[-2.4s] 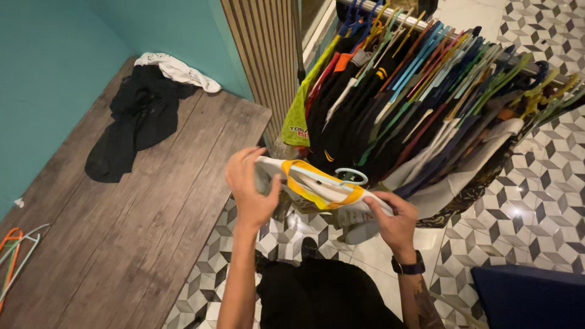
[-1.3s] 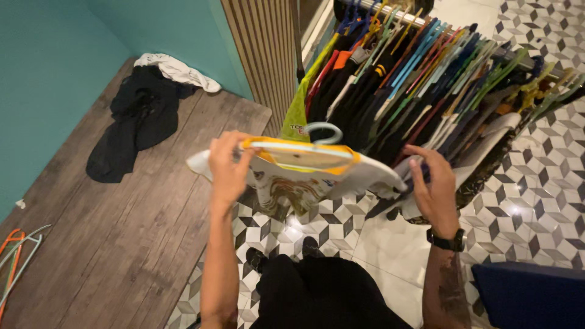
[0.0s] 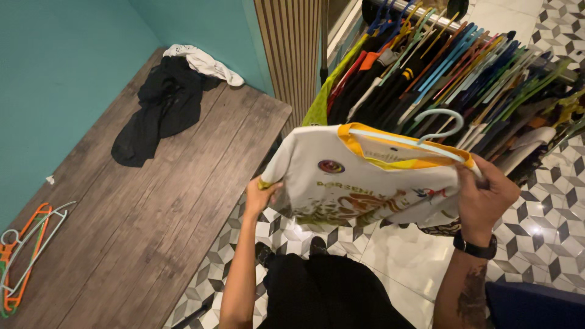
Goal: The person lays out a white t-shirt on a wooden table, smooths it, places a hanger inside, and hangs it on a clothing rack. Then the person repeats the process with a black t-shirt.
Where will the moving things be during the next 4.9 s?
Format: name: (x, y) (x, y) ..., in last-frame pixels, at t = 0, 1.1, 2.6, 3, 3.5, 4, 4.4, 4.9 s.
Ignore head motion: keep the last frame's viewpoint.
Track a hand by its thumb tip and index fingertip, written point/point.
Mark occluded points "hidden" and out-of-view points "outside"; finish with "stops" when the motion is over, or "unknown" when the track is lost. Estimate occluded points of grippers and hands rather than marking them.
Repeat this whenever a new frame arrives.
white t-shirt with yellow collar: (366, 187) (377, 185) (339, 186) (330, 184) (324, 180) (297, 173) (284, 168) (275, 174)
light blue plastic hanger: (413, 143) (435, 151) (331, 142) (336, 152) (336, 154) (315, 152) (308, 151) (305, 157)
left hand: (281, 185)/(276, 185) (271, 161)/(268, 158) (260, 143)/(260, 142) (271, 151)/(269, 149) (274, 145)/(272, 143) (251, 144)/(250, 139) (220, 147)/(221, 145) (201, 158)/(202, 158)
right hand: (463, 164)/(472, 157) (475, 176)/(484, 170) (413, 210)/(420, 202) (425, 204)/(458, 174) (383, 180)/(388, 173) (363, 177)/(368, 173) (347, 175)/(354, 171) (336, 183)/(341, 181)

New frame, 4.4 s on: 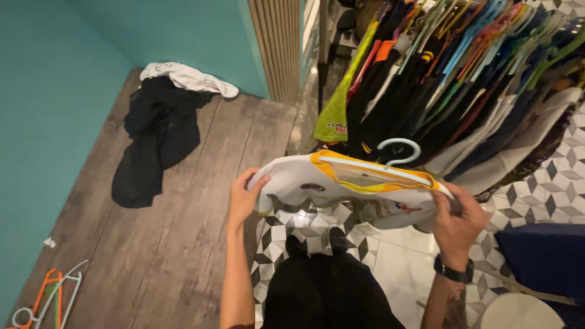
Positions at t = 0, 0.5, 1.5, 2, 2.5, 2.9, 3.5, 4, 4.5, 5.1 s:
white t-shirt with yellow collar: (356, 192) (334, 194) (319, 172) (325, 152) (318, 126) (318, 114) (292, 67) (283, 44) (294, 27) (309, 14)
light blue plastic hanger: (379, 168) (386, 177) (340, 162) (327, 153) (307, 118) (306, 98) (310, 69) (320, 49) (341, 42) (352, 38)
left hand: (269, 178)/(267, 175) (238, 189)/(238, 188) (285, 138)/(282, 121) (284, 118)/(285, 108) (280, 72)/(283, 59) (289, 44)/(297, 30) (303, 11)/(310, 7) outside (301, 64)/(298, 40) (308, 47)/(307, 33)
right hand: (437, 190)/(445, 185) (425, 200)/(431, 198) (381, 189)/(386, 183) (370, 182)/(372, 167) (345, 165)/(340, 143) (328, 145)/(322, 122) (301, 100)/(297, 77) (294, 69)/(296, 50) (304, 59)/(310, 41) (334, 19)/(328, 19)

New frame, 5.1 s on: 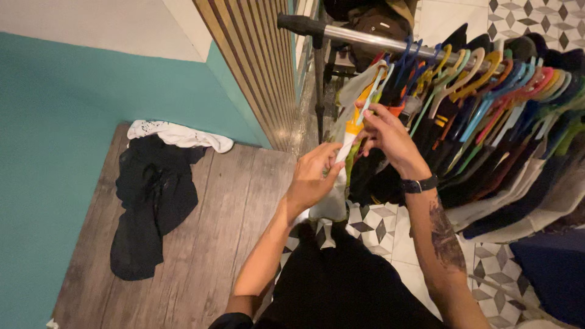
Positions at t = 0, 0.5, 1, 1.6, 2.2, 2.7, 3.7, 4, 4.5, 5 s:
white t-shirt with yellow collar: (346, 137) (356, 115) (357, 114) (356, 105) (351, 130) (350, 143) (346, 178) stops
light blue plastic hanger: (373, 93) (380, 74) (379, 74) (384, 73) (376, 93) (376, 93) (376, 93) (376, 93) (376, 93) hidden
left hand: (343, 164)/(340, 146) (357, 137)/(354, 119) (364, 125)/(359, 110) (364, 127)/(360, 116) (348, 176)/(345, 164) (321, 208)/(321, 197) (351, 278)/(343, 255) (387, 308)/(379, 284) outside/(341, 326) outside
right hand: (367, 114)/(357, 107) (374, 87)/(373, 80) (377, 82)/(384, 70) (364, 118)/(368, 90) (354, 150)/(364, 115) (340, 195)/(344, 164) (400, 294)/(412, 261) (436, 326)/(445, 291) outside/(406, 303) outside

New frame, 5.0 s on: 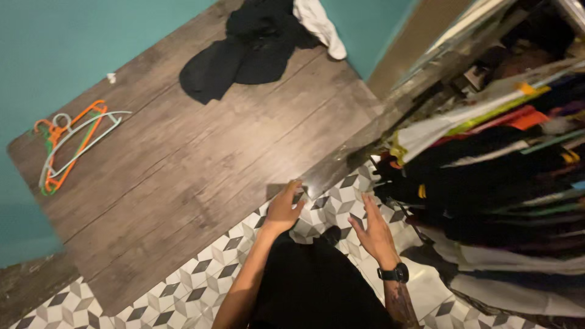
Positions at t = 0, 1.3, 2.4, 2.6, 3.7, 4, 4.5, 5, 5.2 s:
black t-shirt with crest print: (263, 44) (263, 44) (263, 44) (270, 146) (247, 140) (253, 159) (267, 164) (272, 165) (269, 171)
left hand: (305, 201)/(301, 180) (288, 273)/(272, 267) (240, 120)/(221, 111) (242, 126)/(229, 117) (189, 140)/(181, 142) (246, 185)/(236, 183) (256, 209)/(250, 196) (249, 210)/(242, 199) (250, 224)/(244, 215)
right hand: (349, 219)/(365, 193) (319, 242)/(306, 215) (264, 172)/(260, 152) (264, 170)/(261, 149) (258, 154)/(265, 138) (255, 181)/(237, 162) (277, 193)/(267, 186) (279, 205)/(269, 185) (281, 212)/(267, 188)

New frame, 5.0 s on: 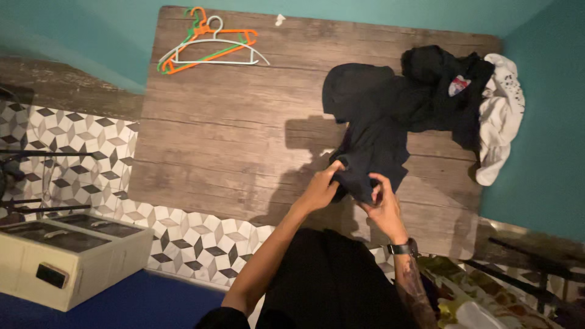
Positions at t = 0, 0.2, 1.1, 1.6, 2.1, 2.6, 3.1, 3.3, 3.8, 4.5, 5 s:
black t-shirt with crest print: (370, 157) (364, 163) (250, 219) (235, 203) (235, 189) (257, 143) (257, 133) (260, 135) (265, 135) (262, 152) (251, 148)
left hand: (337, 181)/(342, 167) (334, 196)/(338, 184) (180, 204)/(180, 188) (175, 210)/(161, 197) (176, 180)/(173, 163) (205, 94)/(206, 86) (229, 176)/(210, 155) (242, 184)/(232, 172) (217, 160)/(212, 158) (201, 175)/(200, 175) (181, 166)/(173, 163)
right hand: (360, 201)/(371, 178) (355, 208)/(367, 178) (299, 219)/(292, 201) (276, 210)/(276, 197) (282, 209)/(292, 185) (312, 129)/(319, 130) (276, 178)/(304, 167) (262, 195)/(289, 182) (313, 181)/(314, 180) (307, 219)/(328, 204) (301, 214)/(308, 206)

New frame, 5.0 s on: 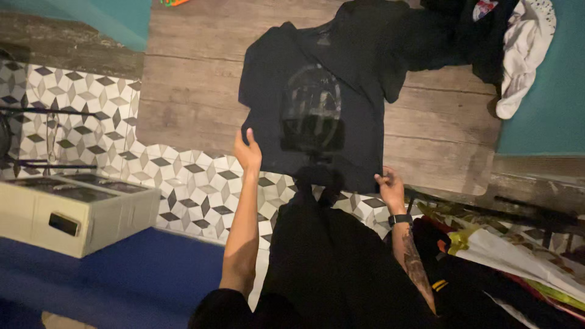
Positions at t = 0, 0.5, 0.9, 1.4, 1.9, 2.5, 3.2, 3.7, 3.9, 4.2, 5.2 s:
black t-shirt with crest print: (315, 108) (307, 106) (313, 119) (301, 135) (289, 129) (300, 138) (300, 125) (295, 110) (284, 101) stops
left hand: (251, 130)/(242, 128) (239, 138)/(232, 142) (243, 133)/(227, 130) (224, 119)/(217, 105) (253, 120)/(233, 101) (265, 125)/(253, 103) (267, 122)/(253, 100) (266, 118)/(252, 95) (265, 115)/(252, 93) (262, 114)/(250, 92) (267, 85)/(251, 57)
right hand: (373, 172)/(380, 164) (372, 165)/(384, 154) (331, 137)/(356, 118) (309, 148)/(338, 129) (309, 145)/(330, 130) (380, 124)/(389, 127) (377, 82)/(384, 74) (365, 45)/(368, 44) (334, 88)/(355, 68) (315, 146)/(340, 130) (314, 154)/(338, 138)

